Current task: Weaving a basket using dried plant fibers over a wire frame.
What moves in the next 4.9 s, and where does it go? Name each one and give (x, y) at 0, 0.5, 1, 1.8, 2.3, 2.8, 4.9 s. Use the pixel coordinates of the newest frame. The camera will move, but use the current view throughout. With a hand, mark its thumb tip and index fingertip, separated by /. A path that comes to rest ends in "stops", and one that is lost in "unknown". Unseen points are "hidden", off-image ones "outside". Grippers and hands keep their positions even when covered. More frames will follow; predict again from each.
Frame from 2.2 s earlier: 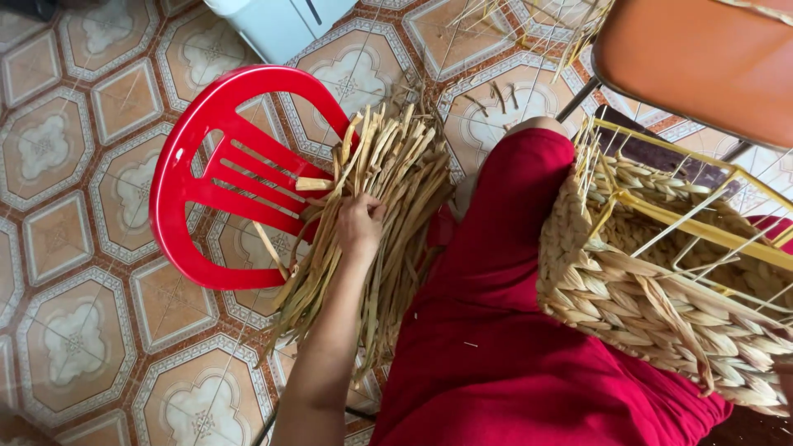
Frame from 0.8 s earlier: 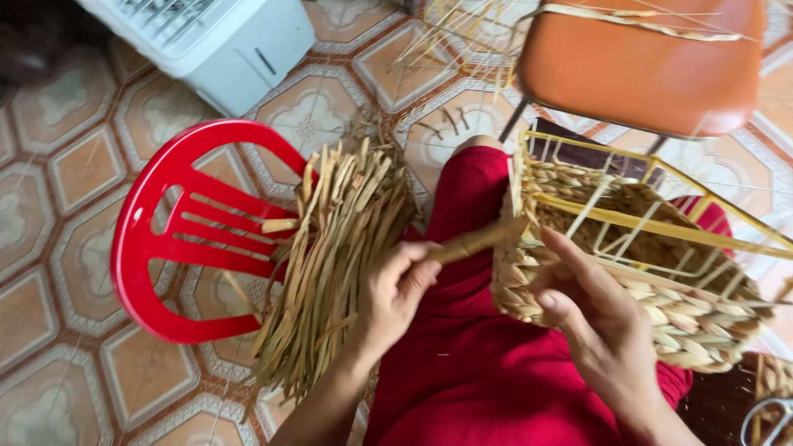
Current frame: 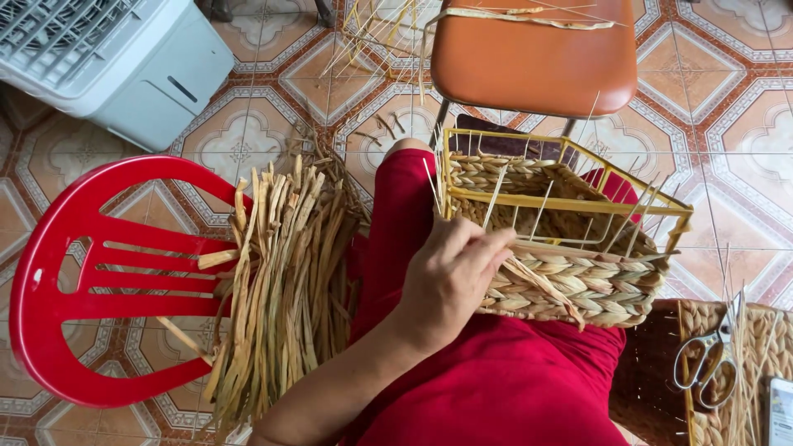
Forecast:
woven basket with yellow wire frame: (551, 235) (551, 220) (547, 219) (555, 223) (557, 222) (554, 221) (551, 214)
long dried fiber strand: (508, 248) (638, 300) (622, 282) (600, 281) (613, 314) (572, 329) (643, 303)
left hand: (508, 254)/(506, 231) (500, 265)/(495, 258) (499, 237)/(492, 234) (510, 251)/(510, 238) (531, 241)/(524, 237) (518, 237)/(517, 227) (532, 282)/(542, 268)
right hand: (670, 296)/(663, 279) (528, 252)/(536, 234) (527, 297)/(543, 273) (549, 245)/(554, 198) (548, 272)/(552, 265) (578, 263)/(599, 255) unknown

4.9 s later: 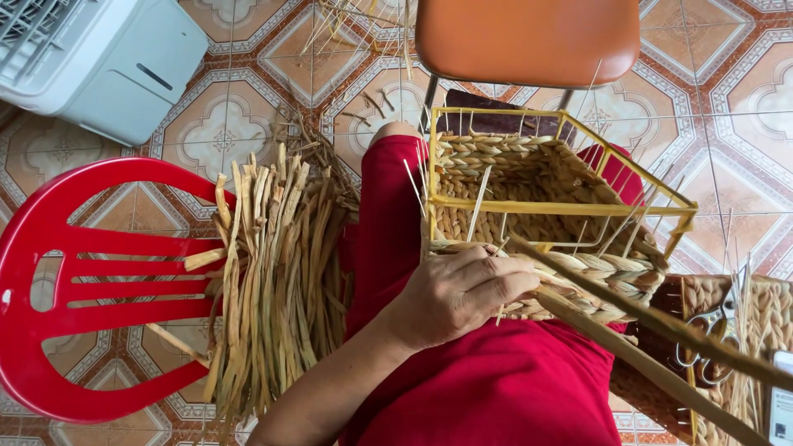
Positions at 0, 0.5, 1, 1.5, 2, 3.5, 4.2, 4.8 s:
woven basket with yellow wire frame: (543, 217) (546, 215) (544, 217) (545, 205) (541, 200) (546, 218) (549, 216) (552, 221)
long dried fiber strand: (644, 316) (651, 291) (631, 287) (626, 288) (505, 233) (571, 236) (592, 227) (612, 245)
left hand: (523, 290)/(534, 277) (524, 293)/(535, 278) (530, 293)/(533, 277) (523, 284)/(526, 270) (511, 288)/(512, 276) (503, 258)/(506, 244) (575, 273)/(585, 257) (589, 263)/(611, 246)

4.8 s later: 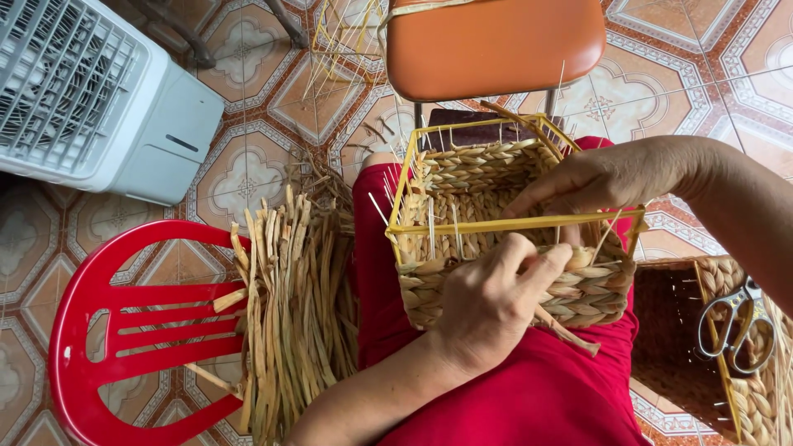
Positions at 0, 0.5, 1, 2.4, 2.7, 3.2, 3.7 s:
woven basket with yellow wire frame: (511, 225) (501, 230) (488, 251) (500, 237) (497, 236) (497, 230) (502, 233)
long dried fiber strand: (570, 242) (531, 233) (514, 246) (642, 279) (621, 267) (559, 266) (551, 325)
left hand: (545, 262)/(560, 243) (483, 280)/(479, 264) (478, 267)/(504, 250) (500, 279)/(512, 254) (500, 270)/(514, 253) (491, 264)/(506, 240) (499, 261)/(507, 246)
right hand: (547, 216)/(506, 214) (681, 87)/(655, 86) (600, 287)/(578, 267) (663, 311)/(641, 295) (575, 305)/(567, 277) (557, 283)/(555, 265) (531, 262)/(535, 252)

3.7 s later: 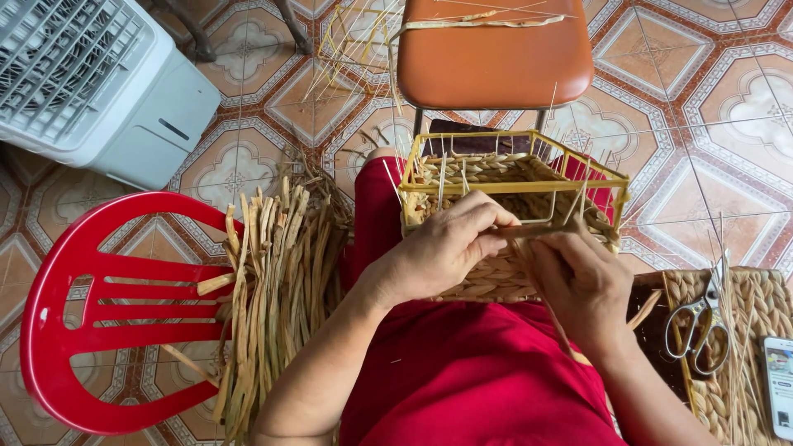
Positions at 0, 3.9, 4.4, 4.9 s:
left hand: (506, 242)/(514, 227) (512, 254)/(511, 238) (526, 248)/(524, 240) (523, 253)/(522, 248)
right hand: (533, 247)/(537, 237) (702, 276)/(696, 257) (570, 247)/(573, 228) (541, 245)/(557, 228)

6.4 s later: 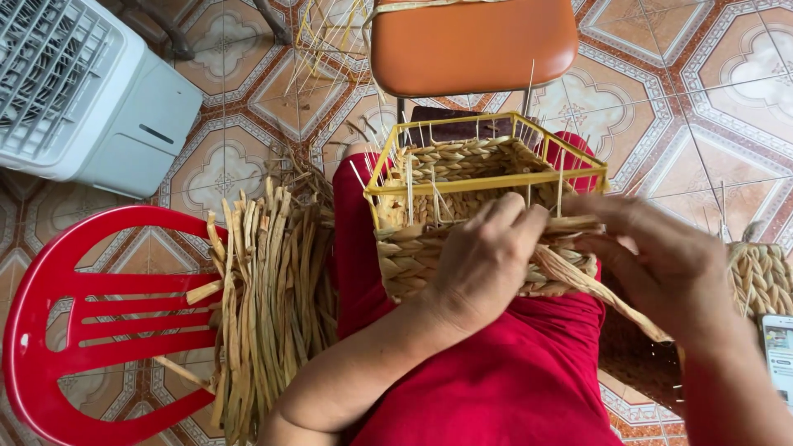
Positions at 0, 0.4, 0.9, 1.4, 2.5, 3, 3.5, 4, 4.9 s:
woven basket with yellow wire frame: (483, 208) (479, 210) (479, 211) (476, 211) (480, 211) (474, 207) (480, 210) (469, 213) (463, 218)
long dried fiber strand: (576, 227) (591, 219) (618, 219) (620, 220) (659, 193) (673, 219) (685, 235) (668, 238) (603, 262)
left hand: (531, 222)/(530, 216) (542, 224)/(541, 223) (543, 226)/(536, 214) (538, 222)/(529, 209) (547, 229)/(539, 225) (556, 225)/(549, 224) (536, 224)/(542, 198) (551, 208)/(550, 200) (547, 253)/(548, 240)
right hand: (582, 241)/(580, 203) (617, 220)/(614, 213) (561, 277)/(580, 244) (559, 250)/(571, 242) (587, 230)/(584, 199) (581, 251)/(587, 226) (597, 236)/(598, 220) (652, 295)/(636, 266) (579, 262)/(587, 221)

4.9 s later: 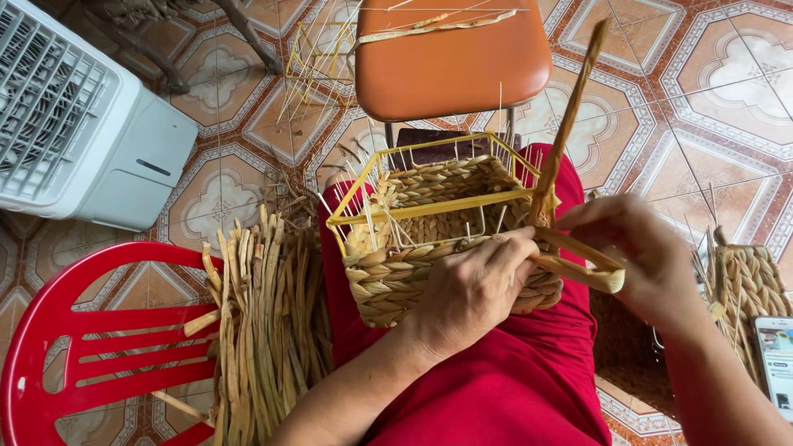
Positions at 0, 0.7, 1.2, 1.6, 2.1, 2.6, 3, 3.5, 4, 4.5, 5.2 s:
long dried fiber strand: (582, 266) (556, 201) (641, 214) (654, 240) (629, 260) (617, 259) (581, 249) (547, 238) (491, 194) (501, 213) (398, 191)
left hand: (529, 260)/(527, 247) (528, 269)/(520, 253) (527, 237)/(527, 219) (554, 279)/(544, 266) (508, 283)/(510, 267) (510, 284)/(505, 264) (505, 284)/(505, 265) (472, 166)/(482, 153) (438, 140)/(431, 138) (487, 222)/(497, 217) (436, 221)/(430, 222)
right hand: (561, 267)/(566, 227) (572, 170)/(564, 175) (751, 181)/(756, 166) unknown

